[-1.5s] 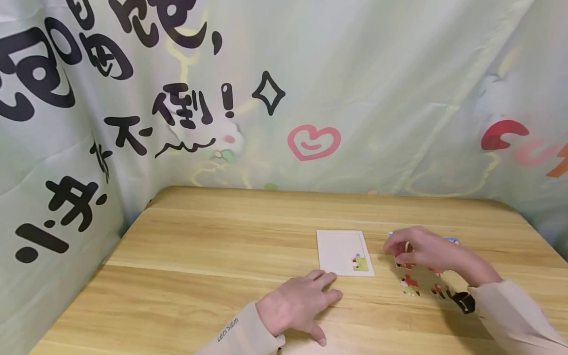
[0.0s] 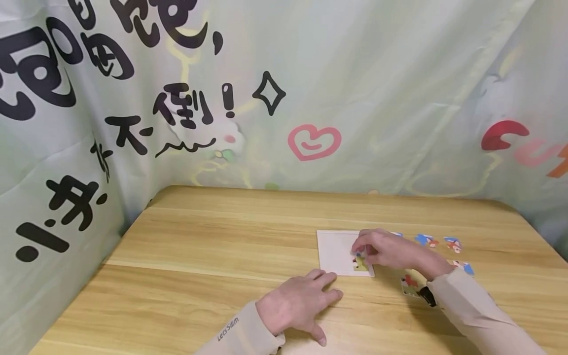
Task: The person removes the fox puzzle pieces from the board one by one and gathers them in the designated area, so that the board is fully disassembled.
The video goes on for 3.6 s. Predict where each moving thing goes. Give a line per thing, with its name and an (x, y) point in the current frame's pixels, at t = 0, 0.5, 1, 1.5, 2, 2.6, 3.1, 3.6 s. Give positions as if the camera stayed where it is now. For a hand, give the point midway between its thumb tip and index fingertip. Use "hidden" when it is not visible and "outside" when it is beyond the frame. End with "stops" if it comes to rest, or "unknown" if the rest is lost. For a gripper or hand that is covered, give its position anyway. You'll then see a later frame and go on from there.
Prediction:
yellow-green jigsaw puzzle piece: (361, 263) (361, 263) (360, 263) (361, 265) (362, 261) (382, 257) (405, 258) hidden
right hand: (361, 261) (361, 261) (361, 261) (363, 262) (367, 259) (385, 256) (411, 257) unknown

